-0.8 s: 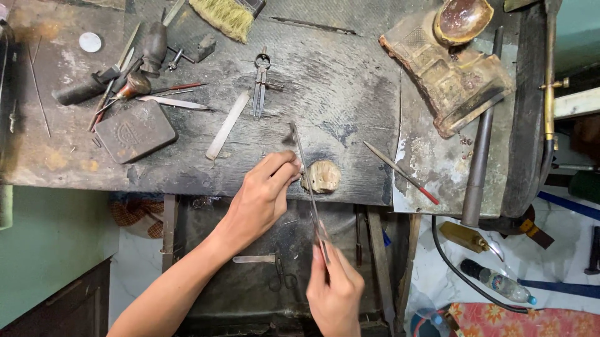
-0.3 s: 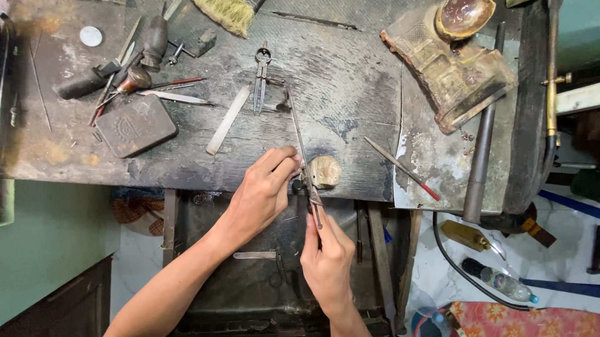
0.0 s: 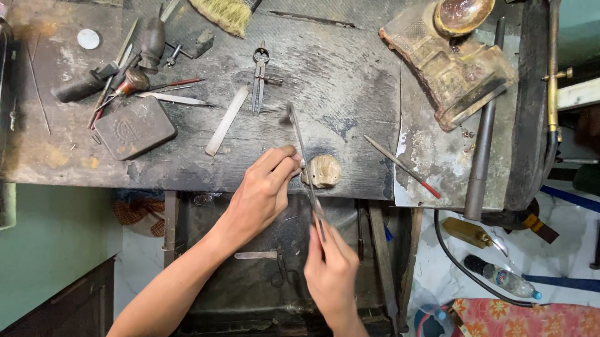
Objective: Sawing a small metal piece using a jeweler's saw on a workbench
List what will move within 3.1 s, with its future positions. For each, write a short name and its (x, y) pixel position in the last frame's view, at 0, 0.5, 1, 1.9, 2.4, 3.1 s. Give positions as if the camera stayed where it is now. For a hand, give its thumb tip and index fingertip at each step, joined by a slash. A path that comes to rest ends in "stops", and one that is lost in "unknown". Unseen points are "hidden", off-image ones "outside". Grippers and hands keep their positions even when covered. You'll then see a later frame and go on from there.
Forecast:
jeweler's saw: (307, 176) (303, 170) (311, 191) (305, 171) (312, 191) (345, 181)
right hand: (311, 231)/(312, 212) (307, 230)/(310, 208) (318, 251)/(320, 232) (310, 229)/(312, 208) (311, 245)/(314, 235) (335, 238)/(341, 217)

